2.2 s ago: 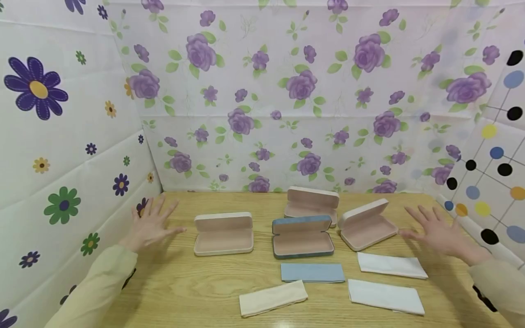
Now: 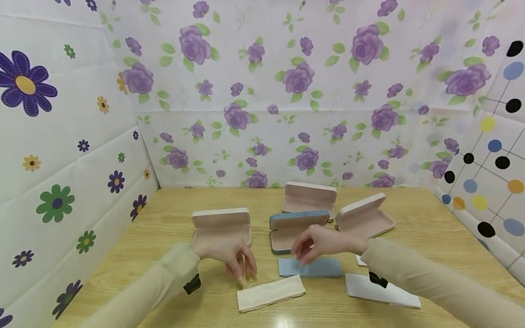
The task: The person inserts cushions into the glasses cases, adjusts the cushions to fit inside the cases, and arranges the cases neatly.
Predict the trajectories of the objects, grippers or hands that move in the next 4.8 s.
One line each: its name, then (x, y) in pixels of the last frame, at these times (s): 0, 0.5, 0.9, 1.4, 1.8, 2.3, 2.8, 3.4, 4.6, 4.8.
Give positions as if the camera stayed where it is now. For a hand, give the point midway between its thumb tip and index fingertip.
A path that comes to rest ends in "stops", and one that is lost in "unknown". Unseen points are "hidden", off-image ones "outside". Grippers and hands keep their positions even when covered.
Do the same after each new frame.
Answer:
cream folded cloth cushion: (271, 293) (271, 293) (271, 293) (271, 288) (269, 263) (264, 248) (257, 240) (237, 235) (219, 235) (220, 235)
left hand: (246, 271) (247, 284) (245, 286) (244, 280) (243, 260) (239, 244) (232, 234) (215, 229) (198, 231) (199, 232)
right hand: (294, 256) (290, 271) (290, 274) (292, 272) (289, 250) (286, 237) (278, 229) (259, 225) (238, 230) (239, 230)

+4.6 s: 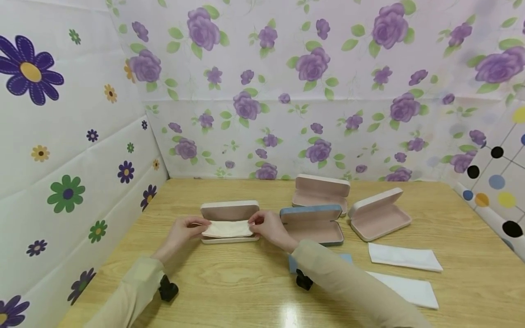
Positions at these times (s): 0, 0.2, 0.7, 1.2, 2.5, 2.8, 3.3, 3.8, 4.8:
left hand: (207, 223) (208, 225) (210, 226) (210, 228) (203, 203) (206, 203) stops
right hand: (247, 224) (248, 224) (249, 223) (250, 225) (250, 200) (251, 198) (251, 202) stops

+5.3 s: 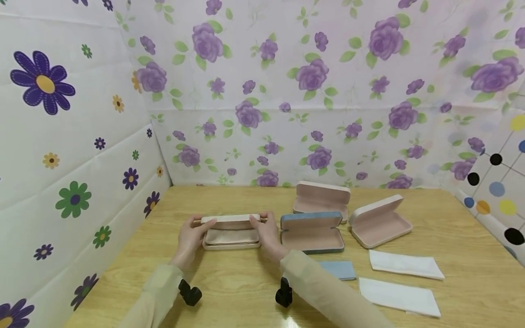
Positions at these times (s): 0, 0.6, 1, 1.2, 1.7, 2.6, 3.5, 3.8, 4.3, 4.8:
white glasses case: (232, 231) (231, 232) (230, 230) (230, 230) (230, 231) (229, 229) (226, 229) (222, 227) (217, 221) (217, 219)
left hand: (210, 215) (209, 217) (208, 217) (208, 218) (208, 220) (208, 226) (205, 226) (202, 226) (197, 221) (196, 218)
right hand: (252, 214) (251, 217) (250, 216) (248, 217) (248, 219) (247, 226) (244, 229) (240, 230) (235, 223) (234, 220)

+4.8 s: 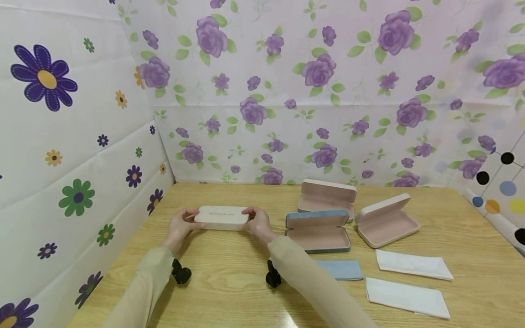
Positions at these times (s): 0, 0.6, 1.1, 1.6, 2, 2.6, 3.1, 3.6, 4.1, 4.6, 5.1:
blue folded cloth cushion: (336, 270) (336, 270) (336, 270) (336, 270) (336, 270) (336, 270) (336, 270) (336, 270) (331, 270) (330, 272) (328, 262)
left hand: (200, 217) (194, 210) (203, 191) (244, 180) (280, 190) (299, 228) (297, 253) (296, 260) (299, 263) (297, 263) (297, 251)
right hand: (238, 219) (235, 213) (239, 189) (266, 178) (296, 185) (331, 221) (345, 250) (346, 258) (347, 260) (348, 261) (349, 257)

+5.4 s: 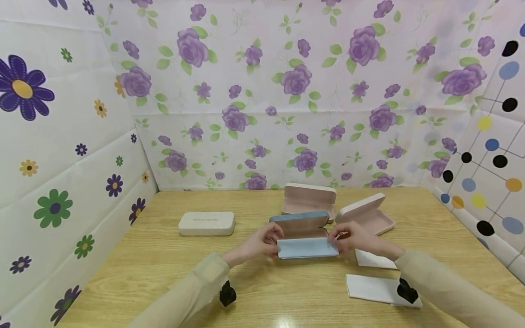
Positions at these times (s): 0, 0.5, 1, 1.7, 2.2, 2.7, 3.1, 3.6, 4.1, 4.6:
blue folded cloth cushion: (307, 248) (304, 239) (301, 238) stops
left hand: (279, 240) (278, 242) (277, 238) (276, 239) (276, 240) (270, 238) (266, 228) (267, 218) (273, 219) (272, 217)
right hand: (326, 240) (323, 231) (319, 232) (319, 231) (318, 232) (317, 232) (321, 227) (323, 217) (320, 215) (318, 214)

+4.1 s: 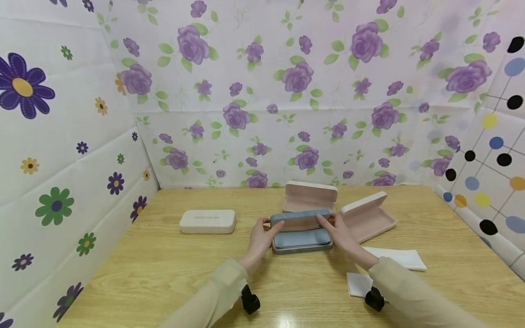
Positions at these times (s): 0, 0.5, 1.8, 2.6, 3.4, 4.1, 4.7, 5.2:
left hand: (274, 218) (272, 215) (272, 215) (273, 220) (273, 220) (274, 222) (274, 223) (274, 230)
right hand: (321, 213) (319, 212) (314, 212) (316, 216) (316, 219) (317, 221) (317, 222) (316, 230)

